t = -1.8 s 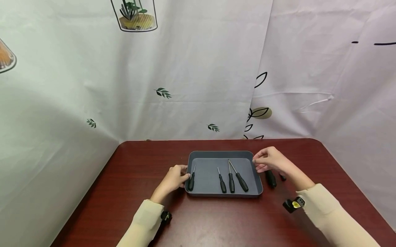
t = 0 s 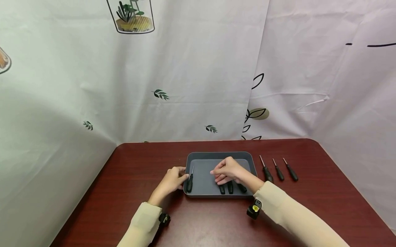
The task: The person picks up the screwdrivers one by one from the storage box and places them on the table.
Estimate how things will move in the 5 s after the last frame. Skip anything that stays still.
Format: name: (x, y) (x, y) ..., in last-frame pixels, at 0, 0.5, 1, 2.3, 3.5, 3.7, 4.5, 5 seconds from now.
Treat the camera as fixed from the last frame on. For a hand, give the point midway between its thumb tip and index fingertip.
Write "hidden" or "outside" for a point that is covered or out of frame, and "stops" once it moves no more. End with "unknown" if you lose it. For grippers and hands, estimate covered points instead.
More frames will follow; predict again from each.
right hand: (210, 175) (200, 179) (192, 180) (186, 182) (185, 184) (186, 185) (187, 184) (189, 182)

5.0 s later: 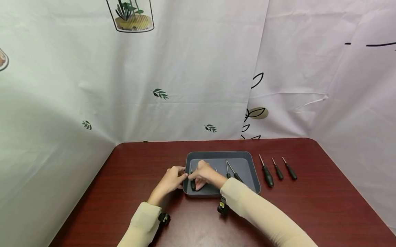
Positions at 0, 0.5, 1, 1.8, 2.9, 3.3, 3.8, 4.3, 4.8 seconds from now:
black-handled screwdriver: (192, 179) (196, 178) (198, 177) (202, 173) (209, 170) (214, 168) (216, 168) (219, 166) (224, 164)
right hand: (189, 182) (192, 180) (194, 179) (199, 175) (207, 172) (211, 171) (214, 170) (216, 167) (222, 165)

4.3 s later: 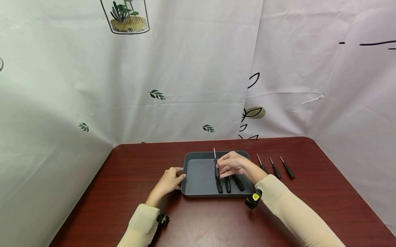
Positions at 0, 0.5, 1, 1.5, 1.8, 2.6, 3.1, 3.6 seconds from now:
black-handled screwdriver: (217, 166) (222, 164) (229, 163) (235, 161) (241, 160) (254, 159) (261, 160) (271, 159)
right hand: (214, 167) (219, 165) (226, 163) (233, 161) (239, 161) (251, 160) (259, 161) (269, 160)

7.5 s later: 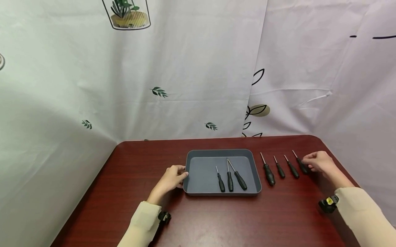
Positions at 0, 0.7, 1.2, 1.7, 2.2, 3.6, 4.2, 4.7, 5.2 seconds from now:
left hand: (184, 173) (183, 174) (181, 170) (185, 167) (193, 167) (215, 176) (217, 180) (219, 181) (220, 182)

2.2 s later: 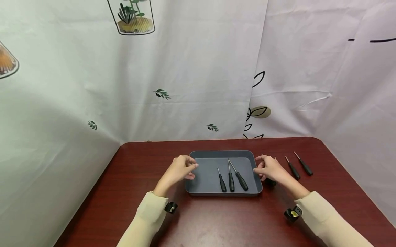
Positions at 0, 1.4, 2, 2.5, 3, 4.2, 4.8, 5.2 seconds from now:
left hand: (195, 167) (216, 176) (218, 180) (220, 181) (221, 182) (218, 182) (218, 178) (216, 174)

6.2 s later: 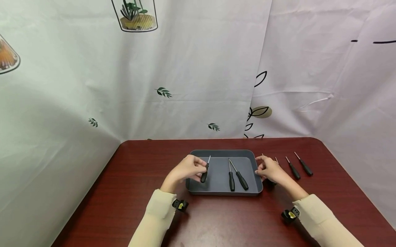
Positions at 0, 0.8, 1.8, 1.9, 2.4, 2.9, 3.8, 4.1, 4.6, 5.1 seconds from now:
small black-handled screwdriver: (205, 171) (191, 168) (179, 169) (177, 170) (176, 172) (176, 173) (177, 174) stops
left hand: (204, 170) (189, 167) (175, 168) (174, 169) (172, 171) (172, 173) (174, 174) (174, 174) (174, 171) (178, 165)

